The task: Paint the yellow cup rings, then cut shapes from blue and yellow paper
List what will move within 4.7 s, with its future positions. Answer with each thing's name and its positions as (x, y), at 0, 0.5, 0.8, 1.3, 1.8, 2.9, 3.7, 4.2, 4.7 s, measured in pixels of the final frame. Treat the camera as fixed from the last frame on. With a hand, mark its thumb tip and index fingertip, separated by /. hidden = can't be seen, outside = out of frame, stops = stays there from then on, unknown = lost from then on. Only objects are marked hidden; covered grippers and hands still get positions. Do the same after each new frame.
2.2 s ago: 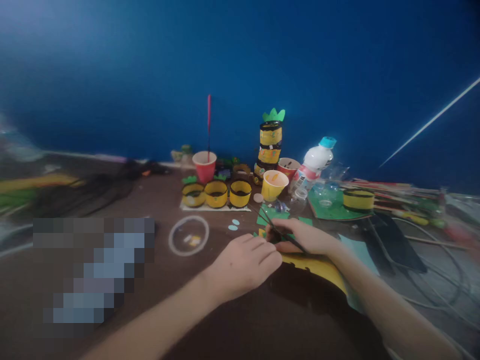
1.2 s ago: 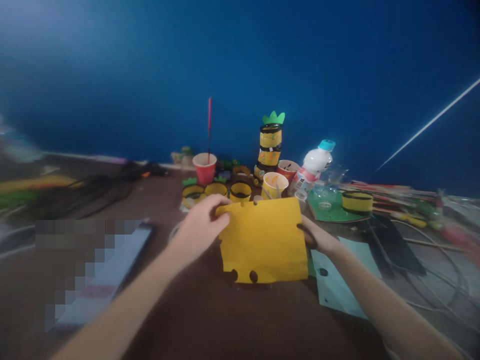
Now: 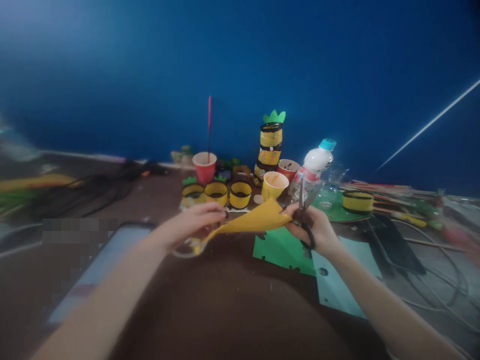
yellow paper sheet: (251, 220) (251, 239) (250, 261) (228, 213) (225, 191) (231, 202) (224, 202) (219, 205) (226, 219)
black-handled scissors: (301, 212) (301, 213) (295, 212) (289, 211) (269, 235) (276, 228) (270, 235) (262, 254) (261, 270)
left hand: (228, 212)/(229, 217) (241, 239)/(244, 226) (243, 236)/(243, 224) (219, 200)/(217, 193) (210, 187)/(208, 180) (209, 223)/(218, 205) (211, 195)/(202, 178) (203, 190)/(190, 166) unknown
right hand: (281, 226)/(285, 219) (279, 229)/(284, 222) (279, 225)/(282, 218) (277, 218)/(276, 218) (257, 245)/(261, 246) (265, 233)/(266, 242) (258, 244)/(264, 249) (252, 268)/(264, 271) (255, 295)/(268, 295)

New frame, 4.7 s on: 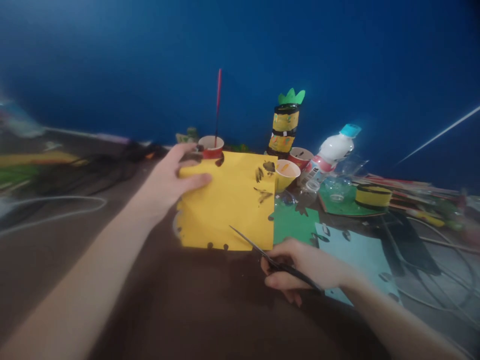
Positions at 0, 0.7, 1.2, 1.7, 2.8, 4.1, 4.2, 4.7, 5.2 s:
yellow paper sheet: (234, 204) (247, 229) (241, 208) (256, 195) (292, 208) (260, 212) (262, 212) (254, 202) (251, 196)
black-handled scissors: (270, 260) (274, 294) (274, 275) (283, 237) (277, 246) (269, 255) (269, 255) (269, 254) (271, 248)
right hand: (264, 284)/(277, 284) (279, 333)/(286, 320) (274, 309)/(279, 304) (276, 258)/(276, 259) (256, 259)/(263, 257) (248, 281)/(257, 273) (248, 280)/(258, 273) (250, 268)/(258, 267) (252, 257)/(261, 262)

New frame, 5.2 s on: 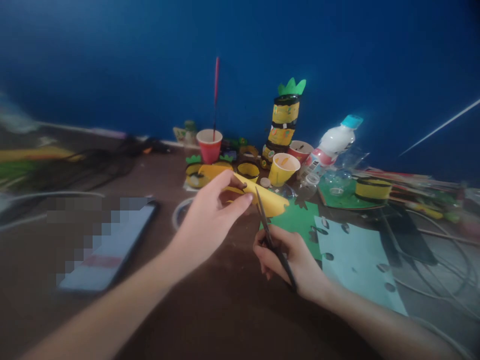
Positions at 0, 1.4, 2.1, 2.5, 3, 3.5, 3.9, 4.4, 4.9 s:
yellow paper sheet: (249, 188) (252, 197) (252, 196) (252, 197) (252, 199) (254, 210) (254, 209) (250, 192) (247, 193)
black-handled scissors: (270, 240) (269, 241) (269, 241) (269, 241) (268, 243) (265, 251) (268, 258) (263, 253) (267, 249)
left hand: (253, 194)/(249, 194) (249, 208)/(247, 197) (249, 210)/(247, 194) (249, 210)/(247, 194) (246, 197)/(246, 196) (244, 191)/(247, 202) (245, 193)/(249, 203) (245, 207)/(221, 222) (235, 183)/(236, 189)
right hand: (251, 249)/(260, 254) (254, 258)/(249, 249) (252, 258)/(250, 250) (253, 258)/(252, 252) (252, 259)/(252, 258) (251, 274)/(249, 271) (253, 281)/(250, 273) (252, 261)/(243, 266) (257, 266)/(252, 269)

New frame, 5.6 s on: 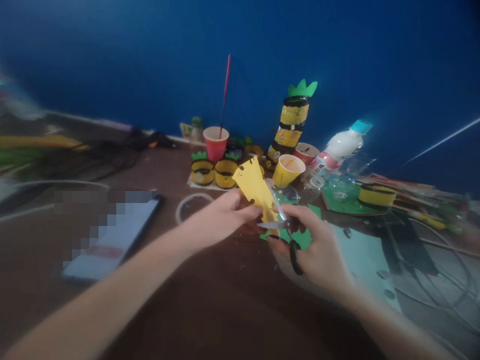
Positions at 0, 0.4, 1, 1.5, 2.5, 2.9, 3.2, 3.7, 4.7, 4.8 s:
yellow paper sheet: (255, 187) (271, 211) (269, 223) (278, 229) (277, 231) (278, 234) (277, 221) (268, 206) (266, 199) (268, 199)
black-handled scissors: (285, 225) (311, 234) (277, 224) (298, 219) (307, 222) (301, 222) (307, 230) (298, 243) (287, 238) (287, 238)
left hand: (267, 206)/(270, 206) (264, 214)/(276, 211) (274, 220)/(277, 219) (277, 239)/(278, 222) (268, 219)/(267, 218) (274, 221)/(271, 225) (266, 210)/(263, 216) (255, 199)/(253, 204) (262, 207)/(259, 213) (264, 208)/(261, 214)
right hand: (270, 234)/(272, 213) (284, 237)/(285, 210) (269, 232)/(269, 209) (278, 223)/(284, 203) (287, 223)/(283, 206) (283, 226)/(279, 208) (292, 243)/(295, 247) (291, 261)/(295, 267) (278, 252)/(279, 260) (275, 251)/(278, 260)

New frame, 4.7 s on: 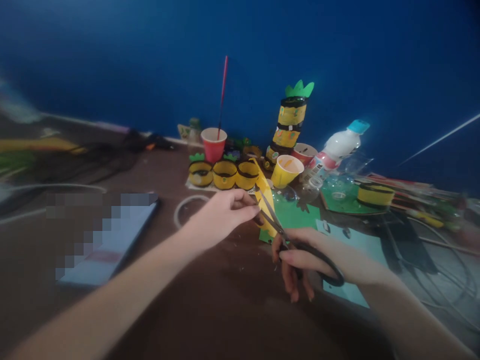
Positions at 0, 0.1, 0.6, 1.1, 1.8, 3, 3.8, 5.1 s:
yellow paper sheet: (265, 200) (266, 200) (258, 193) (261, 198) (257, 194) (325, 200) (314, 215) (314, 215)
black-handled scissors: (287, 240) (286, 240) (293, 246) (298, 249) (300, 246) (350, 229) (287, 223) (281, 236)
left hand: (261, 208)/(258, 215) (262, 209)/(260, 215) (267, 216)/(268, 222) (268, 222)/(267, 224) (268, 218)/(270, 223) (316, 216)/(308, 218) (271, 235)/(270, 236) (271, 213)/(267, 217)
right hand: (277, 254)/(278, 263) (274, 254)/(277, 262) (279, 265)/(287, 270) (287, 271)/(291, 272) (285, 263)/(295, 269) (335, 237)/(352, 252) (272, 235)/(277, 236) (267, 251)/(275, 252)

